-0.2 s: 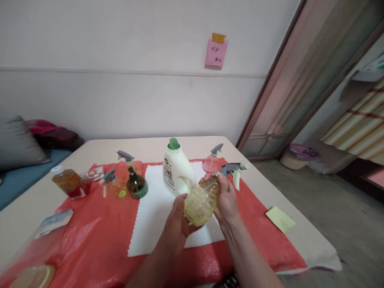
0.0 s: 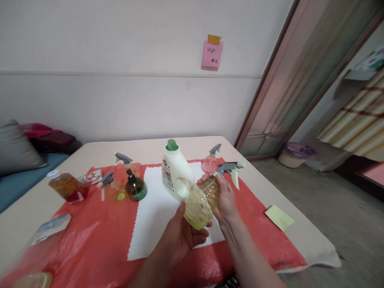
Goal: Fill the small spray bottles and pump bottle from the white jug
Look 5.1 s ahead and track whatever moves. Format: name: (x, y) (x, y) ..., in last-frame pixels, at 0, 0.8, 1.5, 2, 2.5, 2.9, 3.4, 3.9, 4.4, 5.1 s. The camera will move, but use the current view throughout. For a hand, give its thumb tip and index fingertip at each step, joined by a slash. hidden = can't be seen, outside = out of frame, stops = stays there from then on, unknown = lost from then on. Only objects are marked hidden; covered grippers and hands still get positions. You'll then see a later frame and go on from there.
yellow spray bottle with pale green trigger: (203, 201) (205, 203) (205, 203) (202, 200) (200, 198) (200, 194) (228, 167) (223, 165) stops
left hand: (186, 198)/(204, 209) (190, 201)/(204, 210) (188, 199)/(196, 199) (198, 209)/(192, 195) (199, 213)/(184, 193) (193, 208)/(188, 190) (200, 215)/(199, 202) (198, 215)/(198, 202) (195, 213)/(197, 201) (158, 197)/(156, 192)
right hand: (216, 172)/(212, 176) (213, 173)/(209, 177) (215, 173)/(210, 178) (213, 174)/(206, 174) (214, 172)/(204, 175) (199, 180)/(200, 181) (228, 160)/(231, 160) (222, 157)/(224, 157) (213, 192)/(214, 186) (179, 200)/(179, 198)

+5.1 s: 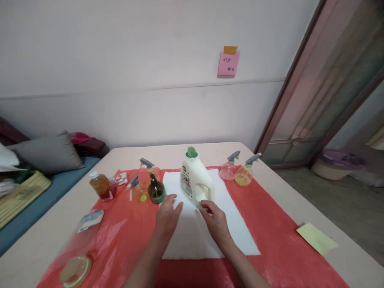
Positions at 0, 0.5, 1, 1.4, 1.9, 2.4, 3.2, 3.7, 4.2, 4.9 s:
clear yellow-green bottle body: (141, 194) (141, 194) (141, 194) (138, 204) (172, 224) (191, 209) (212, 218) (222, 260) (184, 205) (180, 202)
gray spray head with peach trigger: (134, 182) (134, 182) (134, 182) (131, 184) (162, 188) (191, 176) (223, 191) (259, 182) (231, 189) (235, 209)
left hand: (178, 201)/(176, 196) (159, 193)/(156, 188) (145, 187)/(133, 181) (129, 187)/(129, 188) (158, 187)/(157, 196) (170, 190)/(164, 188) (217, 225)/(204, 201) (228, 260)/(228, 237) (189, 210)/(183, 195) (185, 208)/(177, 192)
right hand: (199, 206)/(199, 204) (201, 207)/(199, 207) (200, 207)/(198, 209) (197, 209)/(195, 210) (190, 237)/(177, 208) (188, 222)/(195, 192) (215, 199)/(207, 196) (259, 187)/(239, 189) (234, 197)/(232, 193) (207, 196)/(208, 190)

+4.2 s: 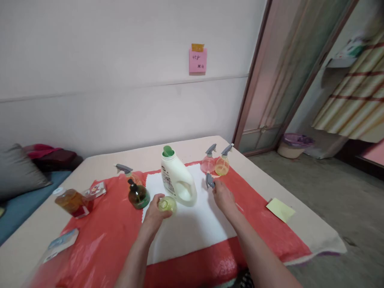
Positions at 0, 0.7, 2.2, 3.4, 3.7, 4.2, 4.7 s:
clear yellow-green bottle body: (167, 206) (163, 203) (160, 209) stops
gray spray head with peach trigger: (210, 182) (214, 200) hidden hidden hidden hidden hidden
white jug with green spout: (177, 178) (175, 178) (199, 209) (190, 210) stops
left hand: (172, 209)/(165, 196) (169, 209)/(160, 194) (179, 194)/(188, 193) (171, 194)/(184, 191) stops
right hand: (213, 188)/(212, 185) (189, 192)/(190, 187) (211, 207)/(216, 204) (195, 206)/(196, 199) stops

